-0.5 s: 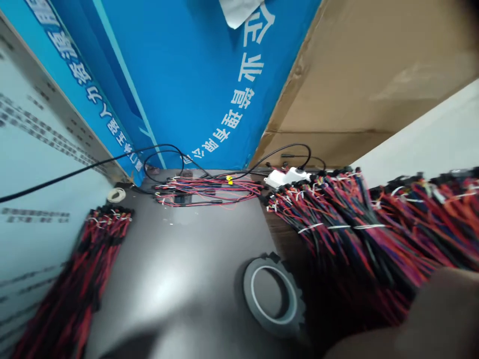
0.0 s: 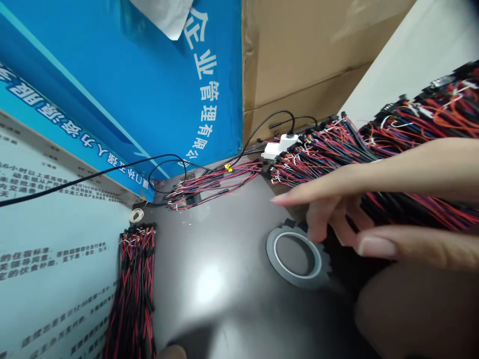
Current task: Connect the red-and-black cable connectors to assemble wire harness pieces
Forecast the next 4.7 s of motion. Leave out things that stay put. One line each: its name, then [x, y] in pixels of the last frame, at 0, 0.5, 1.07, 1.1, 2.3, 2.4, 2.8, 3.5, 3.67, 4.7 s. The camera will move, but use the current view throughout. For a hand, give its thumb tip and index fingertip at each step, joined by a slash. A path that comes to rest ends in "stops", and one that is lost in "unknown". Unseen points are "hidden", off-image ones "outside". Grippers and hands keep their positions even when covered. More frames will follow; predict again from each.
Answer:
red-and-black wire harness: [217, 194] [217, 194] [222, 198] [223, 198] [218, 212] stops
red-and-black wire harness: hidden hidden hidden hidden hidden hidden [207, 191] [208, 190] [205, 192] [211, 233]

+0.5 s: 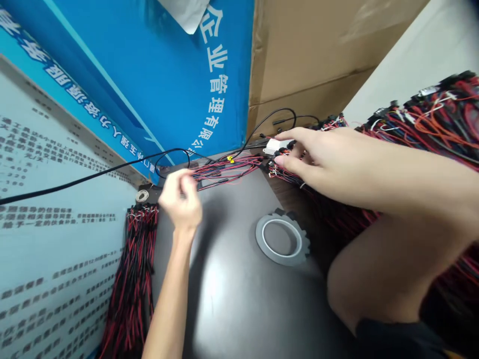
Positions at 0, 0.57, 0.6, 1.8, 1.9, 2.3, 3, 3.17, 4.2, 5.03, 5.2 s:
red-and-black wire harness: [223, 181] [220, 184] [221, 184] [214, 196] stops
red-and-black wire harness: hidden hidden hidden hidden hidden [207, 177] [207, 176] [205, 177] [207, 212] [205, 221] [205, 223]
left hand: [191, 178]/[193, 173] [197, 192]/[200, 192] [197, 192]/[199, 192] [180, 177]/[178, 169] [170, 182]/[172, 173] [168, 185]/[171, 183] [177, 185]/[176, 186] [169, 172]/[170, 172] [166, 217]/[168, 211] [168, 216]/[170, 205] [171, 214]/[172, 204]
right hand: [276, 155]/[273, 147] [263, 192]/[263, 182] [262, 191]/[263, 182] [240, 180]/[239, 183] [240, 181]/[240, 184] [239, 181]/[240, 184] [239, 181]/[240, 184] [239, 181]/[240, 184] [256, 207]/[250, 199] [248, 197]/[246, 195] [249, 202]/[249, 201]

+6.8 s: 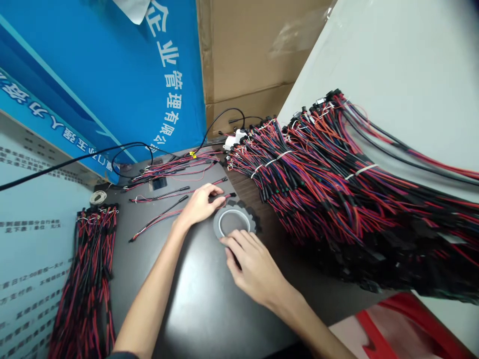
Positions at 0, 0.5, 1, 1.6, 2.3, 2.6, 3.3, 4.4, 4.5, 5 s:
grey tape roll with cut tape tabs: [234, 223] [207, 305] stops
red-and-black wire harness: [173, 212] [168, 212] [170, 214] [173, 208] [179, 206] [188, 206] [174, 211] stops
left hand: [225, 198]/[223, 195] [216, 209]/[215, 201] [209, 197]/[212, 199] [210, 193]/[212, 193] unknown
right hand: [231, 251]/[220, 247] [232, 204]/[224, 201] [220, 197]/[226, 199] [210, 184]/[216, 185] [212, 182]/[216, 185] [220, 184]/[217, 182] [220, 189]/[217, 185] [219, 188]/[217, 184] [219, 188]/[217, 184] [214, 189]/[216, 184]

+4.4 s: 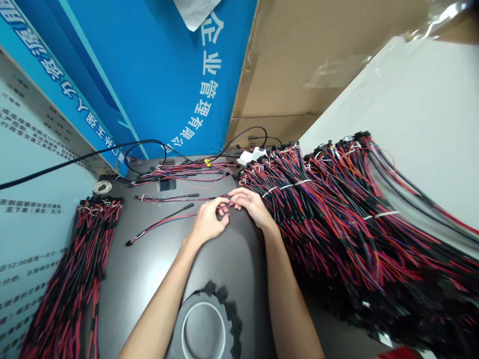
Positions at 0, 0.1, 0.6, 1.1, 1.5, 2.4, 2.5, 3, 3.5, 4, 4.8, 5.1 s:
left hand: [227, 216]/[231, 205] [229, 217]/[231, 205] [224, 213]/[231, 208] [224, 208]/[229, 206] [224, 202]/[228, 208] [226, 208]/[227, 213] [226, 211]/[227, 214] [223, 211]/[225, 216] [223, 208]/[222, 213] [226, 207]/[224, 211] [222, 214]/[226, 211] [225, 216]/[225, 212]
right hand: [232, 200]/[230, 196] [232, 201]/[230, 196] [228, 201]/[228, 196] [230, 196]/[230, 196] [230, 199]/[230, 195] [231, 205]/[230, 197] [231, 207]/[230, 199] [230, 213]/[230, 203] [232, 209]/[230, 198] [232, 209]/[232, 197] [229, 203]/[228, 196] [228, 202]/[227, 195]

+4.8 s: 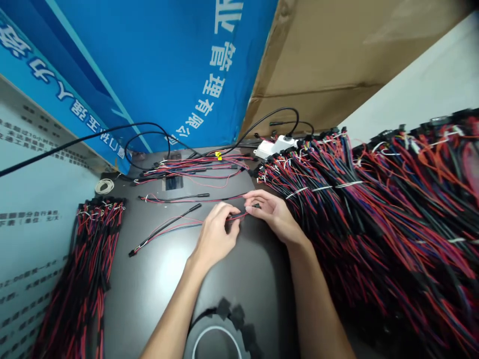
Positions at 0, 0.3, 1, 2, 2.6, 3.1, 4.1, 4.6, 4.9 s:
red-and-black wire harness: [190, 218] [188, 220] [187, 220] [182, 225] [184, 219] [181, 224] [187, 230] [180, 226] [203, 222]
left hand: [236, 221]/[240, 217] [239, 223]/[239, 218] [233, 214]/[238, 216] [232, 218]/[235, 209] [230, 208]/[228, 207] [228, 211]/[232, 209] [235, 209]/[236, 209] [228, 217]/[227, 222] [195, 229]/[193, 230]

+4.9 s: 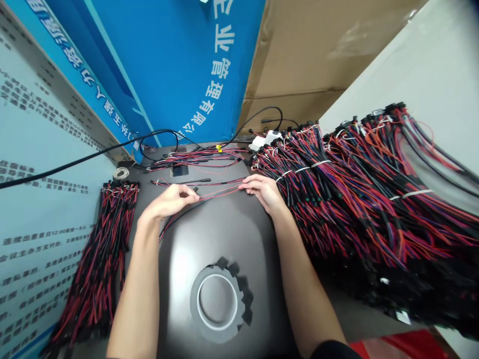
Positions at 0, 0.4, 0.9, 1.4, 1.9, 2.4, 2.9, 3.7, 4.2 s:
red-and-black wire harness: [206, 196] [203, 203] [203, 209] [203, 203] [203, 201] [201, 209] [205, 205] [206, 200] [211, 202]
left hand: [199, 199]/[198, 203] [187, 207]/[185, 211] [179, 218]/[176, 222] [178, 212]/[176, 216] [171, 214]/[174, 207] [153, 239]/[155, 238] [148, 217]/[154, 216] [158, 217]/[156, 215] [165, 223]/[161, 224]
right hand: [243, 186]/[244, 183] [245, 189]/[247, 187] [249, 192]/[253, 183] [247, 187]/[250, 183] [245, 186]/[247, 182] [243, 191]/[245, 187] [246, 199]/[253, 199] [256, 181]/[259, 189] [258, 180]/[256, 177]

